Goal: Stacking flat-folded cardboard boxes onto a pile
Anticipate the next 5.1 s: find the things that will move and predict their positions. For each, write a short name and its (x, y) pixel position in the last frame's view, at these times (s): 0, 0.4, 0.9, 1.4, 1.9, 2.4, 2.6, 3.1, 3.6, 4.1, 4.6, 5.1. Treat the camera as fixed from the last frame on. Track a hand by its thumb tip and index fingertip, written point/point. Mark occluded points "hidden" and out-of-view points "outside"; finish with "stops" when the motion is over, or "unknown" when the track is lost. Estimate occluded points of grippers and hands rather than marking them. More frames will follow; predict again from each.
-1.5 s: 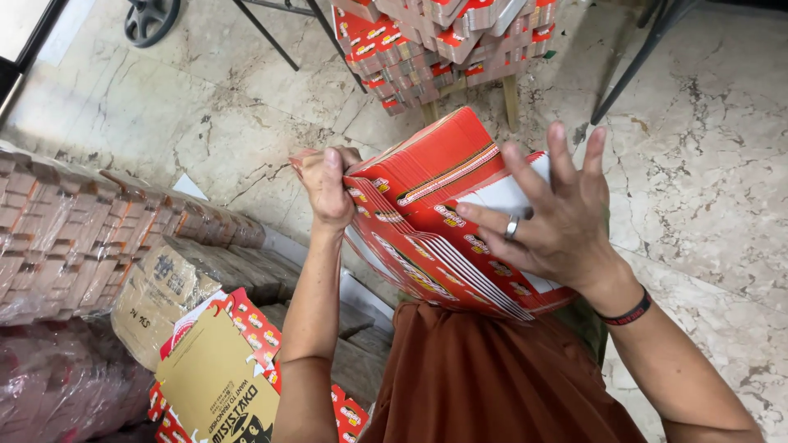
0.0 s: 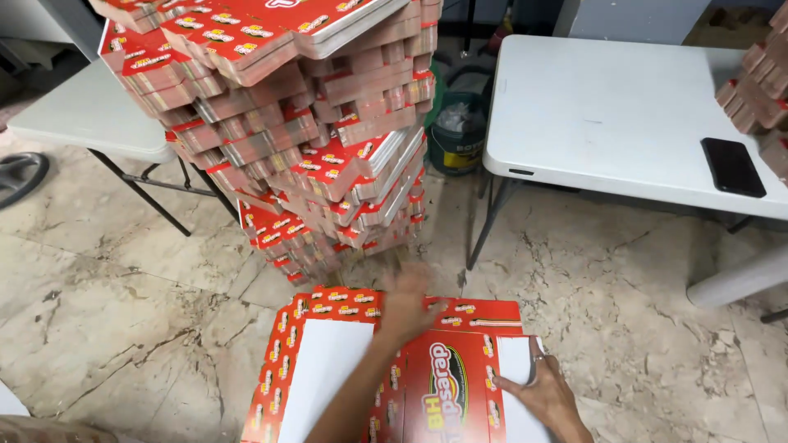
bundle of flat red cardboard boxes: (394, 375) (403, 367) (427, 351) (436, 364) (405, 15) outside outside outside outside outside outside outside
left hand: (450, 303)/(431, 272) (302, 347)/(303, 353) (292, 352)/(287, 349) (296, 358)/(293, 351) (47, 123)/(9, 107) outside outside outside outside outside outside outside
right hand: (495, 378)/(537, 335) (520, 357)/(528, 363) (556, 358)/(551, 343) (560, 384)/(561, 373) (630, 77)/(640, 37) outside outside outside/(360, 9) outside outside outside outside

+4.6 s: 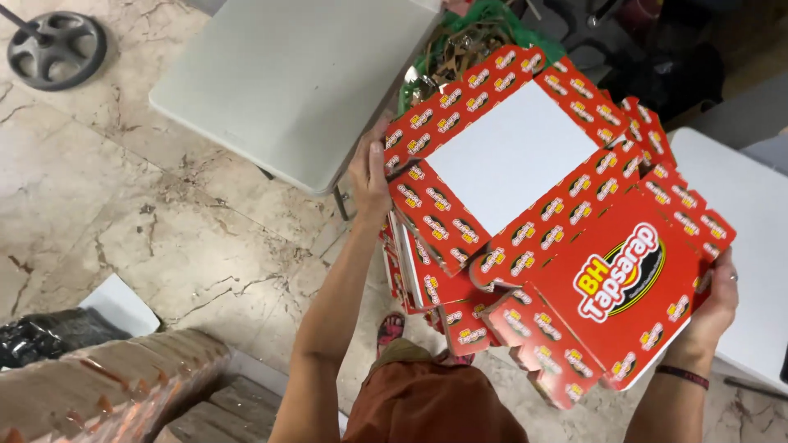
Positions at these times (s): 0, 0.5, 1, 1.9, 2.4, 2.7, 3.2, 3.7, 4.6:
bundle of flat red cardboard boxes: (554, 221) (563, 219) (562, 235) (576, 234) (600, 253) (738, 272) outside (779, 293) (749, 220)
left hand: (376, 146)/(386, 124) (436, 127)/(416, 134) (449, 143)/(426, 151) (507, 120)/(435, 124) (507, 131)/(469, 139) (618, 213)/(594, 145) outside (668, 262)/(649, 262) (684, 203)/(639, 205)
right hand: (724, 262)/(703, 231) (670, 316)/(631, 308) (711, 301)/(657, 303) (726, 270)/(672, 299) (707, 316)/(677, 300) outside/(767, 337) outside outside outside

